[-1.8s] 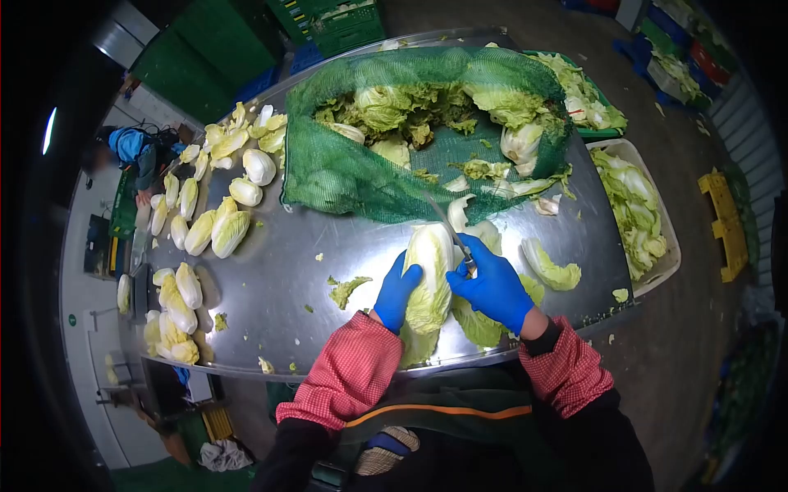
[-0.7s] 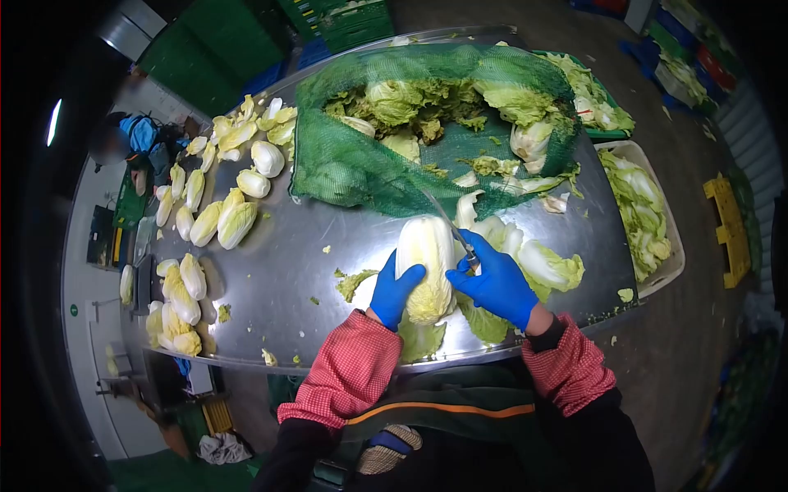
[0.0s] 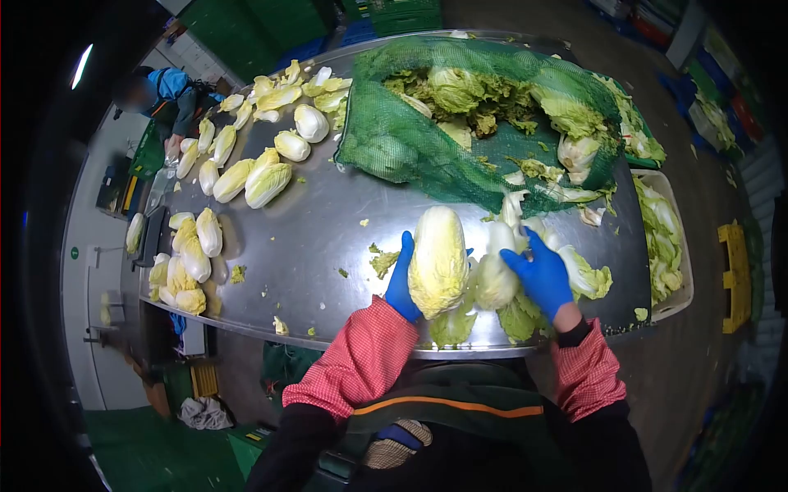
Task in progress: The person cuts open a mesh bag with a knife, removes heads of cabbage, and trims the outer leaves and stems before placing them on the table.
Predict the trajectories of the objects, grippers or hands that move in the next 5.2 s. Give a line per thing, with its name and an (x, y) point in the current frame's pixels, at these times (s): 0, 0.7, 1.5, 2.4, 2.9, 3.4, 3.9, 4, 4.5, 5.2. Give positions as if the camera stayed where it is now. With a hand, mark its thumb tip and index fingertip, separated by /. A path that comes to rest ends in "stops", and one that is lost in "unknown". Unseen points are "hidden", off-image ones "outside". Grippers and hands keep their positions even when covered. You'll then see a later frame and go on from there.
knife: (518, 231) (462, 220) (458, 230) (484, 228) (520, 225) (480, 224) (481, 232) (485, 232) (521, 239) (585, 180)
napa cabbage: (438, 261) (423, 257) (434, 262) (458, 264) (444, 273) (442, 263) (449, 271) (453, 274) (486, 276) hidden
left hand: (405, 233)/(451, 231) (387, 234)/(422, 231) (429, 255)/(418, 231) (444, 241)/(459, 234) (417, 240)/(468, 241) (412, 231)/(455, 228) (436, 248)/(454, 235) (441, 247)/(464, 241) (452, 238)/(485, 244) (534, 152)/(527, 140)
right hand: (504, 255)/(521, 232) (447, 256)/(455, 234) (456, 271)/(458, 239) (474, 267)/(484, 246) (515, 249)/(519, 237) (472, 259)/(471, 244) (469, 274)/(472, 247) (474, 276)/(476, 247) (517, 272)/(508, 251) (577, 220)/(568, 216)

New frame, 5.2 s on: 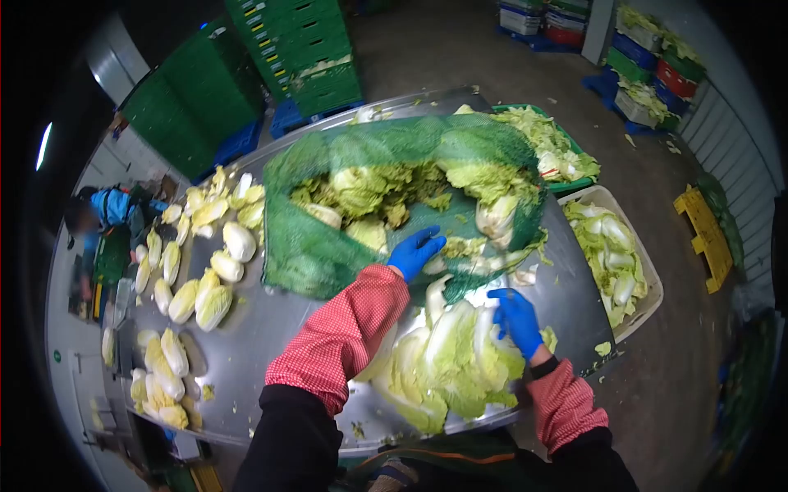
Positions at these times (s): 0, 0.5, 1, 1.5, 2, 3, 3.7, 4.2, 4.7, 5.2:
knife: (504, 250) (530, 207) (531, 316) hidden hidden (461, 323) (462, 321) (473, 322) (439, 315) (435, 314)
napa cabbage: (497, 219) (503, 220) (495, 271) (431, 338) (437, 334) (428, 339) (421, 367) (410, 344) (414, 345) (409, 355)
cabbage stem end: hidden hidden hidden hidden hidden (482, 271) (490, 290) stops
left hand: (441, 242)/(435, 227) (487, 203)/(485, 211) (500, 331)/(512, 270) (440, 361)/(417, 307) (448, 354)/(420, 306) (435, 346)/(411, 310) (413, 352)/(399, 328) (425, 340)/(403, 316) (410, 328)/(407, 312) (401, 340)/(387, 318)
right hand: (500, 300)/(491, 296) (517, 213)/(519, 224) (522, 286)/(515, 304) (483, 342)/(479, 339) (468, 357)/(471, 353) (469, 342)/(474, 340) (441, 347)/(461, 343) (461, 356)/(482, 329) (421, 349)/(442, 314) (431, 349)/(434, 321)

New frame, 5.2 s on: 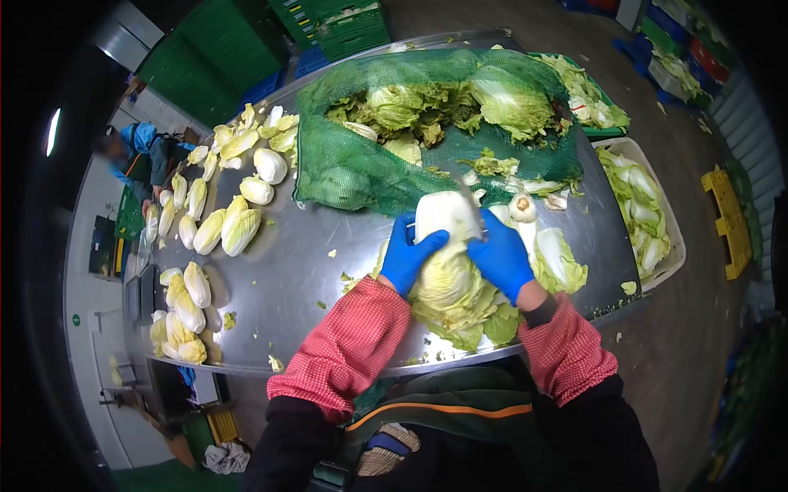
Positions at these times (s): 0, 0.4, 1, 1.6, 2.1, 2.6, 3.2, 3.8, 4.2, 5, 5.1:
knife: (473, 209) (475, 223) (485, 223) (469, 234) (488, 228) (462, 225) (509, 210) (465, 231) (480, 231) (466, 238) (467, 234)
napa cabbage: (445, 252) (422, 255) (446, 276) (443, 273) (419, 266) (438, 265) (429, 272) (441, 272) (454, 280) stops
left hand: (438, 232)/(424, 215) (396, 222)/(438, 216) (428, 256)/(442, 248) (422, 243)/(441, 242) (379, 229)/(428, 219) (422, 235)/(441, 230) (386, 225)/(457, 228) (413, 237)/(444, 237) (428, 239)/(458, 246) (435, 244)/(450, 237) (438, 246)/(449, 238)
right hand: (468, 244)/(472, 218) (462, 255)/(475, 224) (479, 268)/(481, 236) (460, 274)/(467, 241) (475, 258)/(484, 230) (454, 263)/(459, 234) (500, 247)/(501, 227) (459, 269)/(461, 243) (483, 269)/(479, 246) (462, 276)/(474, 237) (464, 275)/(472, 239)

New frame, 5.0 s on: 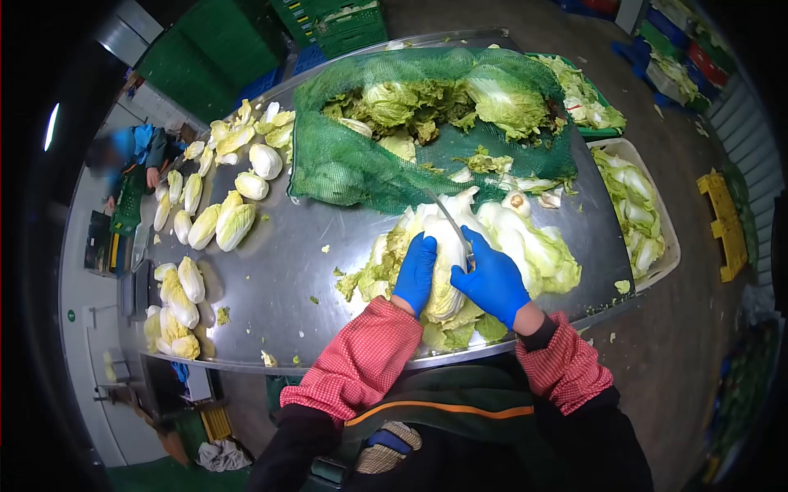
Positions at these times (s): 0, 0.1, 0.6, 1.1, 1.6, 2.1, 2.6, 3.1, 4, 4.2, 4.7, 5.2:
knife: (458, 232) (459, 229) (504, 210) (474, 222) (438, 246) (491, 216) (447, 225) (428, 225) (363, 251) (359, 246) hidden hidden
napa cabbage: (443, 268) (444, 271) (439, 288) (440, 264) (423, 281) (402, 284) (415, 278) (408, 277) (348, 290) (329, 302) (227, 270) (224, 263)
pile of loose cabbage leaves: (486, 264) (486, 264) (486, 264) (486, 264) (486, 264) (486, 264) (486, 264) (486, 264) (486, 264) (486, 264) (435, 274) (496, 258)
left hand: (427, 238)/(442, 232) (430, 240)/(441, 234) (416, 236)/(461, 246) (396, 222)/(445, 220) (433, 268)/(431, 240) (410, 278)/(422, 243) (397, 248)/(403, 237) (385, 262)/(423, 261) (325, 274)/(358, 268) (309, 278)/(342, 273) (222, 273)/(242, 272) (457, 241)/(422, 211)
right hand: (453, 271)/(466, 232) (455, 270)/(464, 234) (499, 249)/(490, 221) (465, 253)/(468, 241) (464, 256)/(465, 250) (492, 244)/(494, 234) (435, 249)/(433, 241) (424, 248)/(416, 240) (360, 278)/(366, 261) (353, 279)/(359, 261) (341, 343)/(348, 308) (424, 335)/(420, 321)

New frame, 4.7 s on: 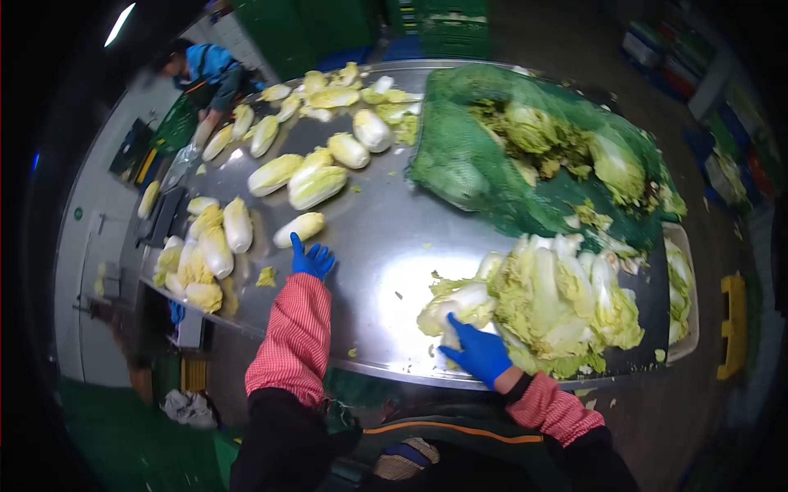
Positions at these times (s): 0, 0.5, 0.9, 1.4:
pile of loose cabbage leaves: (542, 305) (584, 304) (681, 282) (706, 265)
cabbage stem end: (608, 260) (608, 260) (649, 232) (658, 230)
left hand: (296, 233)/(315, 239) (567, 281)/(540, 242) (672, 283)/(658, 250) (607, 167)/(596, 171)
right hand: (441, 351)/(454, 317) (496, 358)/(496, 345) (640, 323)/(642, 314) (666, 239)/(663, 236)

